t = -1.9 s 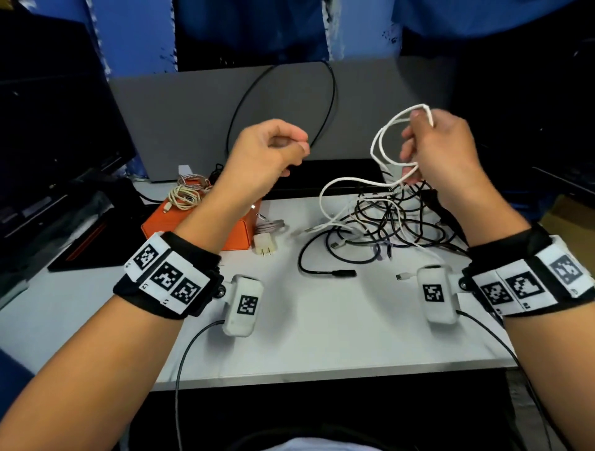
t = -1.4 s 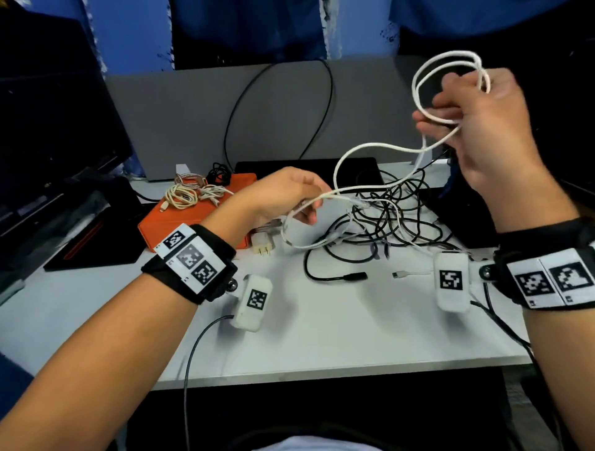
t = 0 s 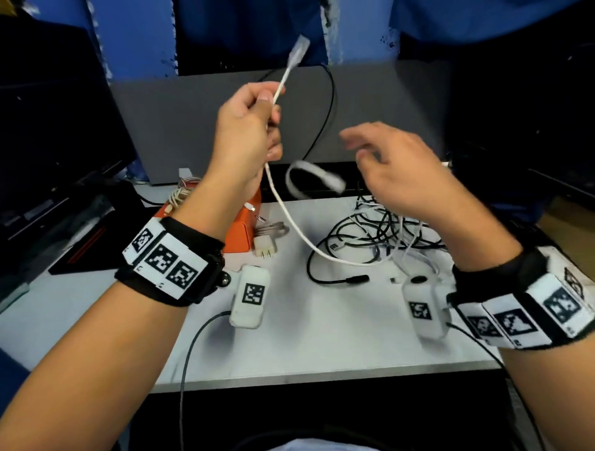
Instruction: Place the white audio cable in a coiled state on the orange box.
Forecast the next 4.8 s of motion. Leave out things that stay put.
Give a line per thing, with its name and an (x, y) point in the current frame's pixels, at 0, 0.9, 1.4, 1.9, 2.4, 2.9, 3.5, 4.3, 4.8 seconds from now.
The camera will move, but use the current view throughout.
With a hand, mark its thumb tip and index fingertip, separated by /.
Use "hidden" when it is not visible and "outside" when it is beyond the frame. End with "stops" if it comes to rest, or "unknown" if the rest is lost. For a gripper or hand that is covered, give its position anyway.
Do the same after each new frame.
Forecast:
white network cable with clear plugs: (321, 251) (373, 176) (292, 175) (328, 179) (333, 162) (274, 128) (315, 165) (316, 145) (313, 175)
left hand: (266, 105)/(281, 98) (299, 129)/(310, 157) (244, 98)/(274, 82) (309, 163)/(333, 186) (306, 144)/(333, 164) (235, 86)/(280, 85) (304, 156)/(329, 181) (285, 110)/(338, 108) (307, 166)/(315, 193)
right hand: (361, 154)/(344, 132) (394, 87)/(383, 103) (300, 197)/(281, 183) (326, 152)/(331, 158) (356, 112)/(357, 164) (308, 198)/(303, 207) (324, 139)/(318, 167) (336, 118)/(334, 157) (312, 176)/(324, 188)

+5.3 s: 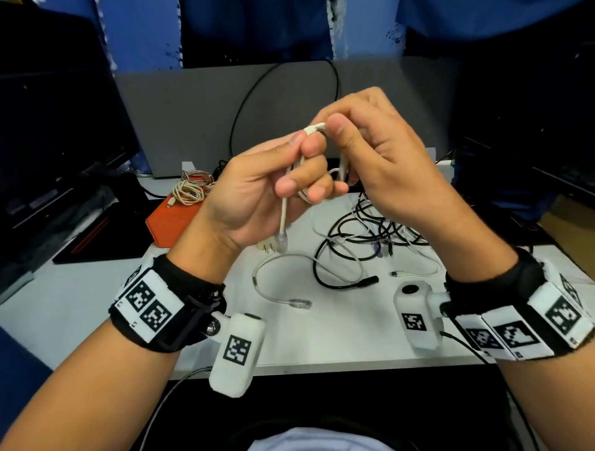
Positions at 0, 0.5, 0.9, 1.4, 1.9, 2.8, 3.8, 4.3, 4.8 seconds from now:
white network cable with clear plugs: (314, 158) (334, 154) (186, 75) (276, 181) (245, 96) (276, 175) (255, 114) (291, 179) (280, 152)
left hand: (315, 144)/(327, 159) (314, 118)/(372, 117) (130, 57)/(181, 34) (284, 172)/(294, 208) (229, 77)/(234, 78) (291, 161)/(291, 205) (243, 71)/(278, 71) (303, 171)/(296, 219) (277, 124)/(279, 147)
right hand: (332, 117)/(313, 133) (347, 96)/(321, 115) (314, 171)/(284, 150) (320, 183)/(323, 207) (352, 137)/(346, 162) (304, 182)/(309, 207) (288, 195)/(279, 209) (323, 200)/(325, 223) (340, 155)/(325, 197)

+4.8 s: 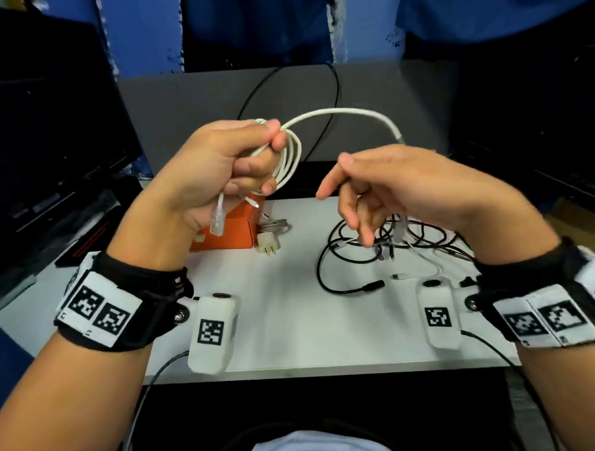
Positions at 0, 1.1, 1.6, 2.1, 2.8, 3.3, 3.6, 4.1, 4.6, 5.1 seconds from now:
white network cable with clear plugs: (281, 156) (320, 177) (318, 152) (326, 151) (336, 128) (327, 130) (330, 141) (321, 151) (322, 147) (324, 136)
left hand: (277, 129)/(280, 151) (314, 134)/(331, 171) (291, 120)/(311, 144) (299, 124)/(317, 158) (329, 132)/(356, 131) (297, 121)/(316, 153) (300, 141)/(323, 163) (285, 125)/(287, 131) (289, 111)/(296, 124) (311, 141)/(308, 149)
right hand: (340, 159)/(326, 200) (322, 146)/(338, 164) (343, 116)/(321, 151) (347, 111)/(322, 147) (353, 123)/(320, 133) (356, 114)/(346, 143) (360, 112)/(357, 147) (340, 134)/(345, 169) (341, 129)/(341, 163) (353, 114)/(353, 149)

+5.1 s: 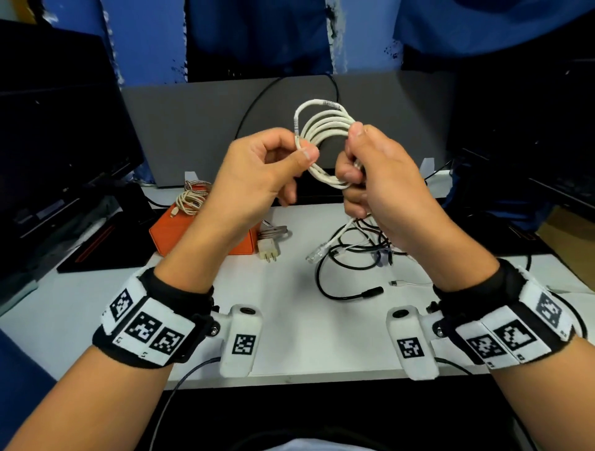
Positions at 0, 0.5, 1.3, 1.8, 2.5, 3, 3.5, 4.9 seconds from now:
white network cable with clear plugs: (325, 146) (318, 164) (321, 172) (314, 163) (313, 148) (328, 164) (274, 138) (291, 150)
left hand: (313, 151)/(309, 158) (318, 157)/(326, 162) (308, 154)/(308, 173) (293, 138)/(294, 159) (293, 131)/(293, 151) (310, 149)/(303, 160) (250, 123)/(265, 141) (269, 144)/(284, 153)
right hand: (353, 125)/(353, 159) (343, 137)/(344, 169) (342, 148)/(332, 175) (335, 192)/(333, 201) (337, 149)/(316, 152) (303, 189)/(308, 178) (333, 175)/(310, 166) (319, 177)/(300, 173)

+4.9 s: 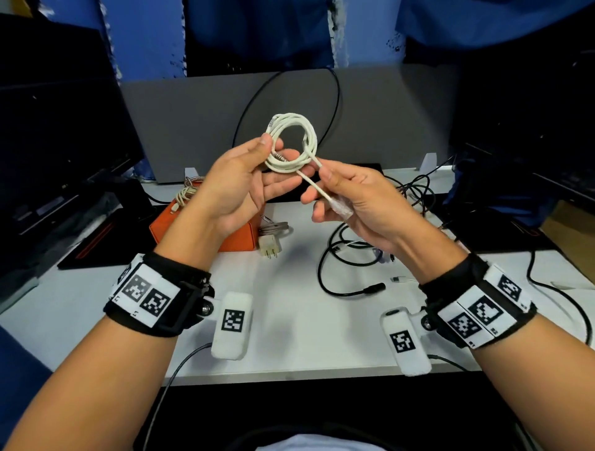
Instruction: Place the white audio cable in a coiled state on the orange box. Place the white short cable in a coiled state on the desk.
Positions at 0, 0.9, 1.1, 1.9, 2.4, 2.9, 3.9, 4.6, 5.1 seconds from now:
white network cable with clear plugs: hidden (270, 212) (254, 213) (274, 202) stops
short white USB cable: (398, 278) (398, 278) (398, 278) (398, 278) (392, 232) (406, 213) (331, 209) (290, 147) (287, 198)
left hand: (267, 139)/(283, 148) (291, 251)/(291, 242) (287, 257)/(282, 247) (296, 240)/(285, 234) (334, 244)/(326, 233) (345, 196)/(336, 186) (301, 175)/(308, 190) (297, 156)/(309, 182) (289, 142)/(306, 142)
right hand: (318, 173)/(300, 169) (309, 214)/(303, 222) (284, 210)/(294, 220) (354, 220)/(362, 217) (366, 246)/(367, 238) (351, 192)/(354, 196) (316, 197)/(300, 182) (334, 153)/(328, 166) (309, 215)/(301, 224)

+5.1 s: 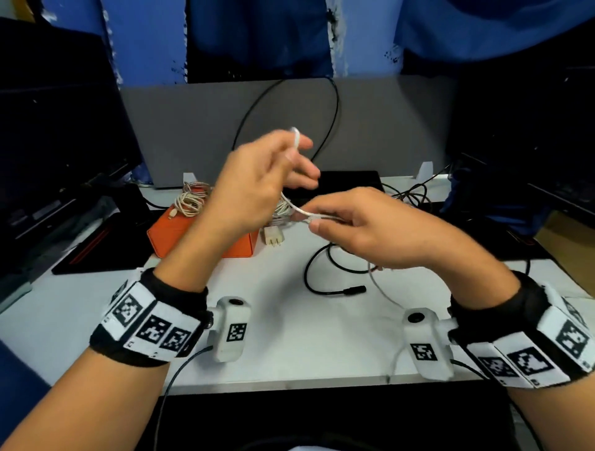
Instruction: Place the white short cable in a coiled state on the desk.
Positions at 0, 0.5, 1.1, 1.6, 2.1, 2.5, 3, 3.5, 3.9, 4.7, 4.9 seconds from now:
short white USB cable: (307, 213) (318, 177) (339, 170) (303, 145) (329, 176) (317, 198) (322, 190) (293, 159) (315, 176) (326, 178) (325, 184)
left hand: (291, 150)/(308, 150) (317, 159)/(321, 194) (325, 164)/(338, 189) (283, 135)/(317, 132) (322, 179)/(333, 199) (317, 178)/(310, 210) (324, 173)/(357, 196) (298, 138)/(311, 123) (313, 172)/(321, 208) (314, 148)/(315, 181) (303, 170)/(304, 180)
right hand: (311, 223)/(302, 231) (328, 162)/(323, 183) (361, 128)/(353, 168) (336, 177)/(319, 188) (330, 173)/(346, 172) (326, 165)/(330, 200) (336, 144)/(350, 188) (299, 228)/(311, 245) (326, 171)/(320, 164) (339, 145)/(343, 185) (334, 158)/(343, 196)

